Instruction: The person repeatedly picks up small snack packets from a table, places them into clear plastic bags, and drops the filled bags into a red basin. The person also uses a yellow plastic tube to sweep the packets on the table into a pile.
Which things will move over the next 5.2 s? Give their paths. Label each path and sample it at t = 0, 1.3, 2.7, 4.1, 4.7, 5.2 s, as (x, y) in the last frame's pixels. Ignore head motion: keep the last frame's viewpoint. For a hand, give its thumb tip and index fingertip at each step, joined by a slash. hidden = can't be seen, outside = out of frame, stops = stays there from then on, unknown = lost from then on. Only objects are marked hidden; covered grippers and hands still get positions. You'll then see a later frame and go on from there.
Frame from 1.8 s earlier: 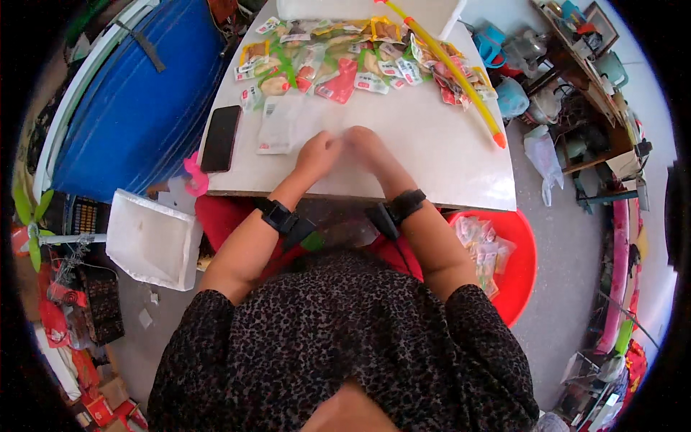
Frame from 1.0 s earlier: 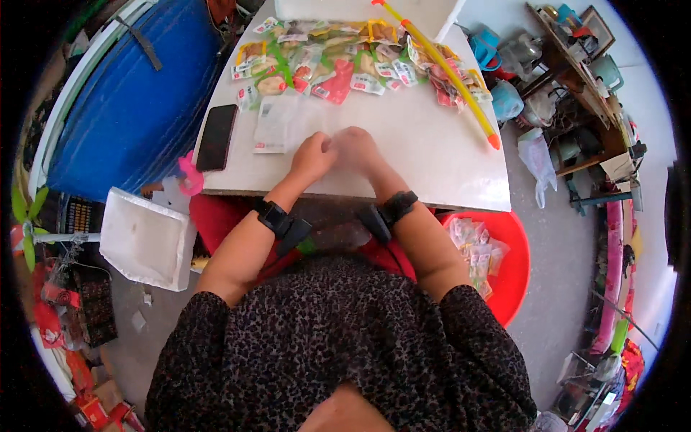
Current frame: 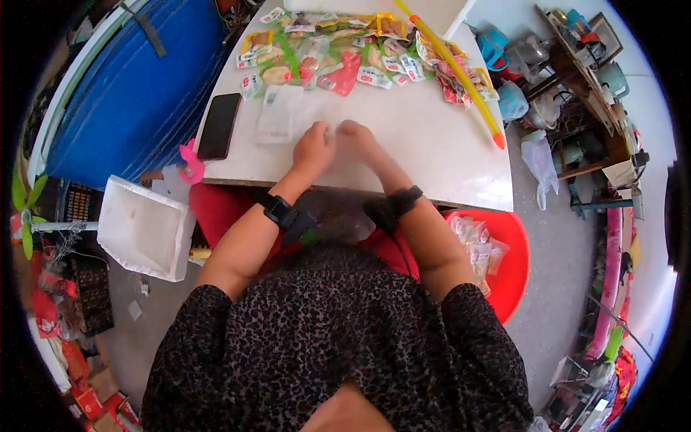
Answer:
clear plastic bag: (348, 157) (316, 138) (341, 132) (359, 151) (352, 126) (347, 129)
green snack packet: (405, 60) (402, 112) (391, 165) (376, 152) (358, 123) (350, 123)
left hand: (329, 137)/(324, 132) (333, 147)/(333, 141) (364, 149)/(361, 142) (375, 161)/(378, 152) (374, 159)/(373, 156) (368, 164)/(371, 156)
right hand: (340, 135)/(341, 134) (405, 140)/(405, 138) (406, 171)/(412, 174) (402, 170)/(401, 172) (406, 108)/(409, 102) (374, 81)/(375, 76)

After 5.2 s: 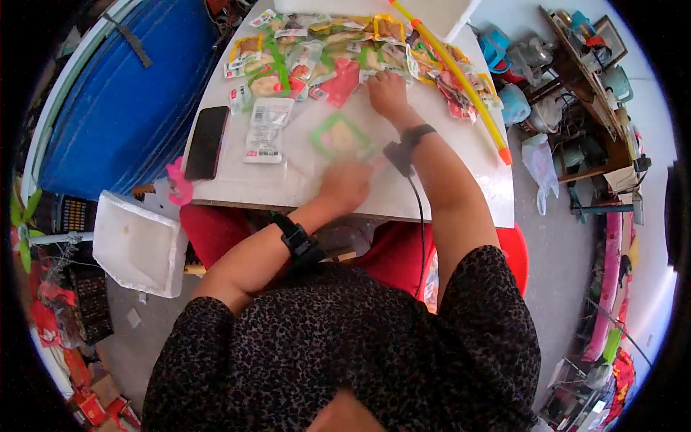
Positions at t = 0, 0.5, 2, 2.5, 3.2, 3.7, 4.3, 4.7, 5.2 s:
clear plastic bag: (341, 145) (347, 145) (354, 160) (345, 159) (350, 163) (369, 179) (497, 269) (459, 283) (481, 300)
green snack packet: (343, 144) (348, 144) (345, 151) (337, 163) (343, 164) (364, 178) (492, 268) (453, 283) (477, 298)
green snack packet: (371, 65) (397, 137) (376, 165) (356, 152) (364, 164) (380, 179) (499, 267) (461, 282) (484, 298)
left hand: (363, 182)/(367, 174) (364, 178)/(364, 175) (382, 176)/(377, 175) (385, 183)/(383, 177) (353, 191)/(355, 185) (366, 224)/(371, 210) (297, 238)/(298, 228) (281, 246)/(279, 236) (274, 245)/(271, 237)
right hand: (371, 90)/(372, 84) (422, 167)/(421, 162) (399, 188)/(391, 180) (370, 191)/(369, 184) (387, 180)/(383, 178) (377, 185)/(376, 187) (508, 270)/(505, 267) (460, 294)/(462, 294) (498, 308)/(496, 309)

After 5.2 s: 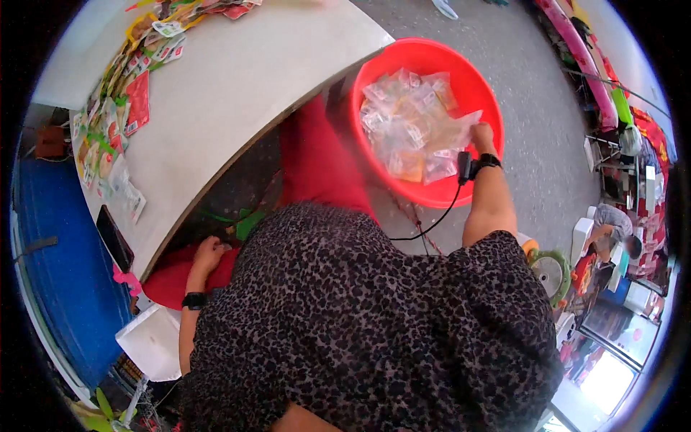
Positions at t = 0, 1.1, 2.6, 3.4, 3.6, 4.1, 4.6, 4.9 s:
yellow plastic tube with orange ends: (206, 6) (206, 6) (158, 5) (90, 119) (92, 124) (111, 125) (80, 140) (87, 146)
left hand: (222, 247)/(217, 242) (222, 241)/(220, 237) (226, 235)/(224, 230) stops
right hand: (473, 128)/(473, 129) (366, 77)/(365, 74) (280, 1)/outside (244, 49)/(237, 31) (258, 56)/(253, 36) (326, 78)/(318, 50) (236, 62)/(225, 41) (253, 73)/(246, 50)

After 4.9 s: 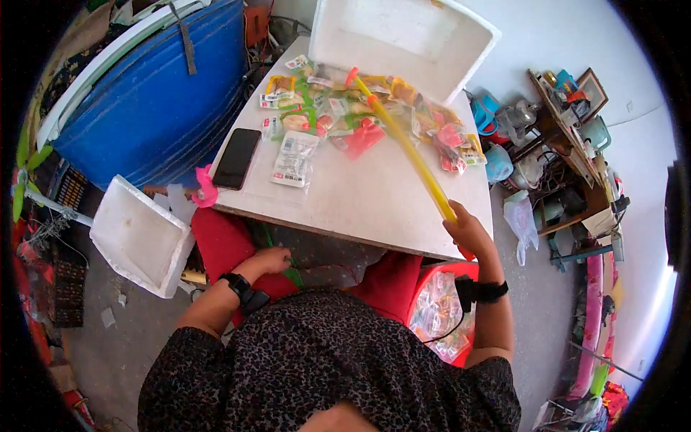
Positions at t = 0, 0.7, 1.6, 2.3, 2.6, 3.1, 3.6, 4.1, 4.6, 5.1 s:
yellow plastic tube with orange ends: (418, 159) (391, 132) (396, 146) (397, 169) (432, 163) (438, 196) (444, 171) (429, 195) (474, 202) (452, 232)
right hand: (448, 224)/(451, 205) (424, 192)/(427, 174) (427, 216)/(431, 196) (433, 253)/(439, 230) (448, 244)/(457, 226) (447, 276)/(456, 259) (445, 235)/(456, 220) (431, 281)/(440, 266) (462, 258)/(474, 249) (437, 318)/(450, 301)

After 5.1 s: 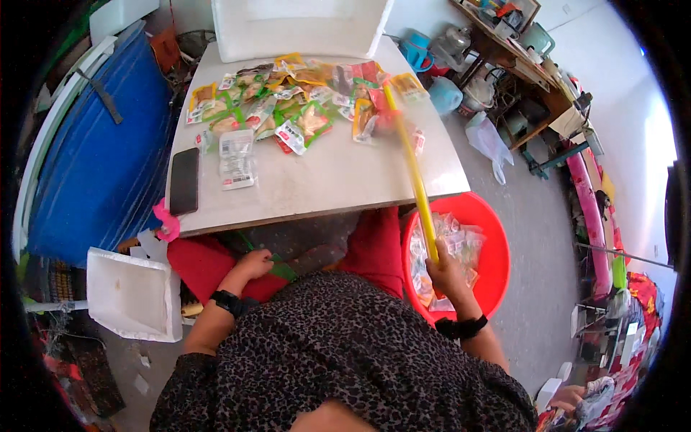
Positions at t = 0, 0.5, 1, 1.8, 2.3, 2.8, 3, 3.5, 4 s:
yellow plastic tube with orange ends: (413, 173) (445, 160) (423, 182) (433, 138) (429, 132) (420, 98) (403, 100) stops
left hand: (272, 264)/(269, 257) (271, 263)/(268, 258) (272, 263)/(269, 257) (270, 265)/(268, 259) (269, 265)/(267, 261) (270, 264)/(267, 259) (268, 264)/(265, 258) (189, 254)/(182, 249) (163, 300)/(160, 301)
right hand: (430, 262)/(438, 241) (453, 233)/(461, 218) (433, 273)/(443, 253) (451, 223)/(458, 208) (455, 200)/(461, 187) (435, 140)/(442, 131) (416, 130)/(423, 123) (407, 152)/(412, 143) (391, 168)/(393, 157)

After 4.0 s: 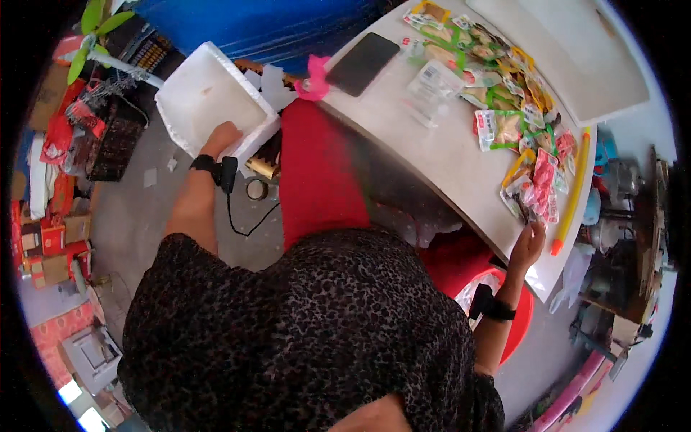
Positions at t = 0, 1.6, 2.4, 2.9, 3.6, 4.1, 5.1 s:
clear plastic bag: (229, 127) (424, 103) (443, 142) (450, 152) (447, 152) (430, 116) (440, 124)
left hand: (238, 135)/(234, 133) (434, 134)/(429, 135) (442, 142)/(441, 145) (448, 151)/(438, 144) (446, 146)/(439, 142) (440, 148)/(436, 142) (442, 156)/(438, 147)
right hand: (525, 227)/(533, 221) (465, 151)/(464, 147) (453, 142)/(449, 148) (456, 150)/(452, 152) (459, 148)/(456, 151) (484, 163)/(497, 162) (542, 225)/(563, 215)

